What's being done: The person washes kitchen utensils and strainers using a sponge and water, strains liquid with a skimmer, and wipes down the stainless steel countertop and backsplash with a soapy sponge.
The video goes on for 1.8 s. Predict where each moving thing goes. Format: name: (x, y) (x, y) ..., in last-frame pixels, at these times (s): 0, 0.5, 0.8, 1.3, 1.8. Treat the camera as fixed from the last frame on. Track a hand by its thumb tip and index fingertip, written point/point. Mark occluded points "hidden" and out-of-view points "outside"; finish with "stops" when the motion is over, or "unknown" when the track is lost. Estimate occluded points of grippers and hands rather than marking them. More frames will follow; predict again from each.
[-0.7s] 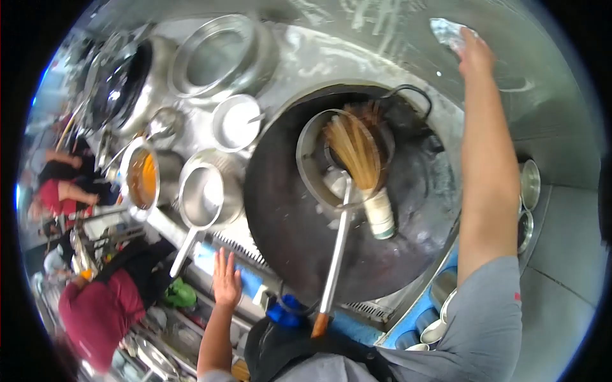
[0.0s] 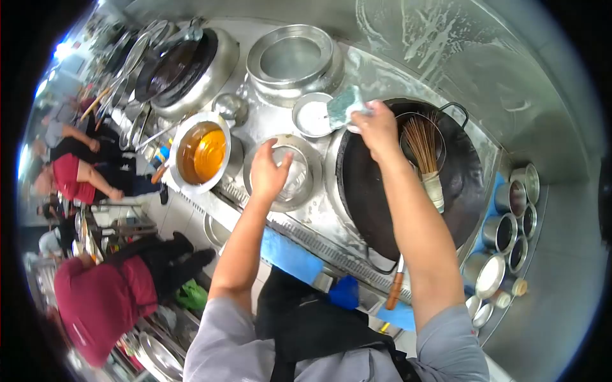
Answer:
green soapy sponge: (344, 107) (310, 118) (314, 109) (309, 217) outside
small steel bowl with spoon: (314, 115) (318, 115) (320, 104) (321, 219) outside
left hand: (289, 154)/(274, 140) (298, 120)/(294, 123) (295, 119)/(292, 111) (282, 204)/(275, 205) outside
right hand: (351, 112)/(357, 106) (300, 212)/(305, 203) (331, 304)/(338, 298) (334, 381)/(339, 375) outside

